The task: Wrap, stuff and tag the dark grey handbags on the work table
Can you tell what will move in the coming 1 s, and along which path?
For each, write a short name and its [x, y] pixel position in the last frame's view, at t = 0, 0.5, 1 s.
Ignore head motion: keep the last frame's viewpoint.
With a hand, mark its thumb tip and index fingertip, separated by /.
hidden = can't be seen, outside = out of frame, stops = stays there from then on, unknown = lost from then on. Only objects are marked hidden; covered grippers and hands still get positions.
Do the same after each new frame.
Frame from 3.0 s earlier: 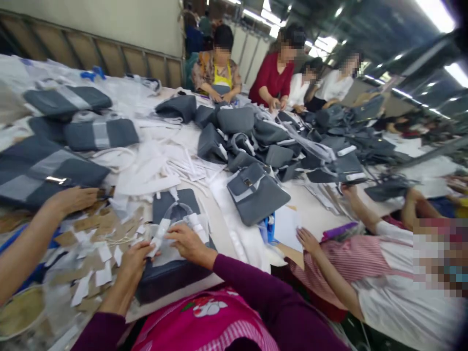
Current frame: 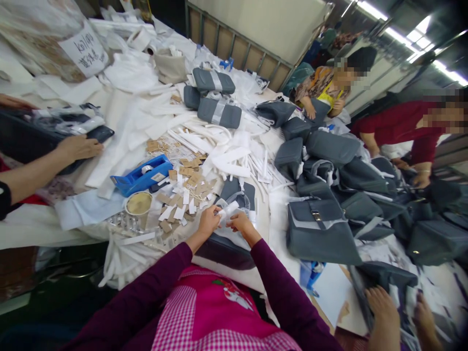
right hand: [226, 224]/[229, 221] [226, 218]/[228, 213] [222, 212]/[227, 208]

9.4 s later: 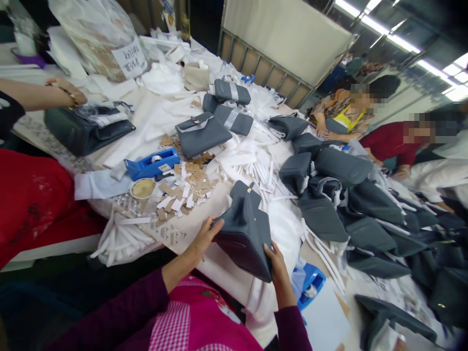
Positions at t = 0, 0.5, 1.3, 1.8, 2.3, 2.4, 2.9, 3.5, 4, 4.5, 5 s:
dark grey flap handbag: [244, 234] [227, 240] [228, 237] [227, 236] [226, 228] [229, 227] [232, 229] [235, 232] [232, 228] [233, 226] [236, 227]
left hand: [221, 224]/[220, 221] [210, 230]/[211, 224] [204, 229]/[203, 229] [209, 217]/[208, 214] [211, 208]/[211, 205] [204, 207]/[206, 207] [210, 232]/[206, 230] [228, 211]/[219, 203] [227, 208]/[216, 203] [222, 207]/[216, 201] [246, 225]/[255, 217]
right hand: [262, 241]/[263, 234] [253, 239]/[251, 233] [249, 233]/[252, 229] [248, 232]/[252, 228] [249, 229]/[254, 224] [256, 235]/[258, 230] [247, 255]/[248, 251] [261, 231]/[256, 238] [253, 224]/[255, 223] [256, 223]/[256, 225] [257, 226]/[257, 227]

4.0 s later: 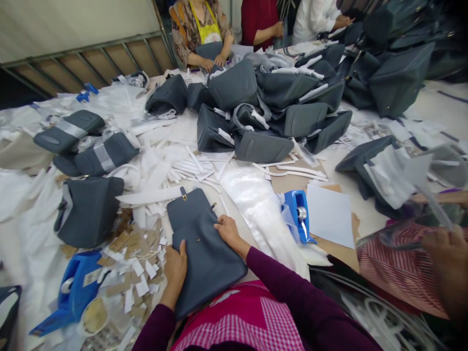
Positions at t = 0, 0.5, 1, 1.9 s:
left hand: [183, 241]/[173, 247] [179, 245]/[172, 245] [208, 239]/[208, 223] [207, 248]/[200, 228]
right hand: [215, 226]/[216, 225] [217, 223]/[219, 224] [221, 223]/[222, 223] [205, 232]/[201, 222]

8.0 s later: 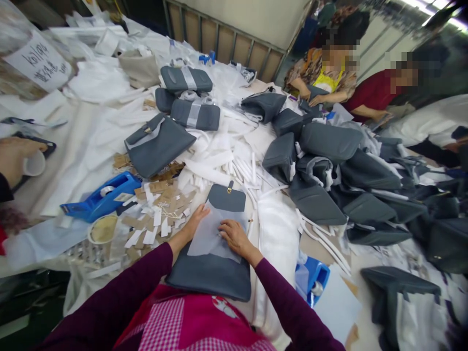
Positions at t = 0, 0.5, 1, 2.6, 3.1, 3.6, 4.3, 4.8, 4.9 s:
left hand: [210, 211]/[212, 208] [205, 214]/[203, 200] [219, 218]/[222, 216] [223, 219]/[217, 216] unknown
right hand: [221, 233]/[218, 230] [214, 239]/[214, 220] [222, 230]/[222, 216] [225, 225]/[231, 220] unknown

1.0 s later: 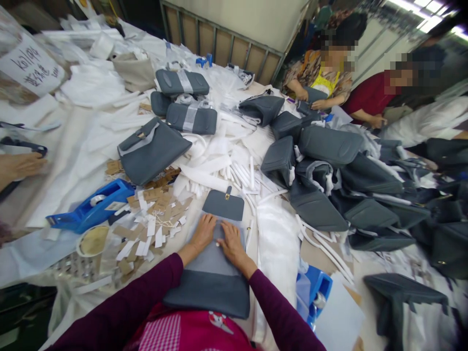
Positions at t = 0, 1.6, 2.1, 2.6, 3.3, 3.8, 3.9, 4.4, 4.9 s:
dark grey flap handbag: [213, 258] [213, 258] [213, 258] [213, 258] [213, 258] [213, 261] [212, 267] [209, 278] [209, 285]
translucent white protective sheet: [215, 248] [216, 250] [218, 246] [220, 243] [219, 250] [219, 249] [219, 251] [208, 263] [215, 260]
right hand: [220, 239]/[220, 224] [223, 233]/[229, 228] unknown

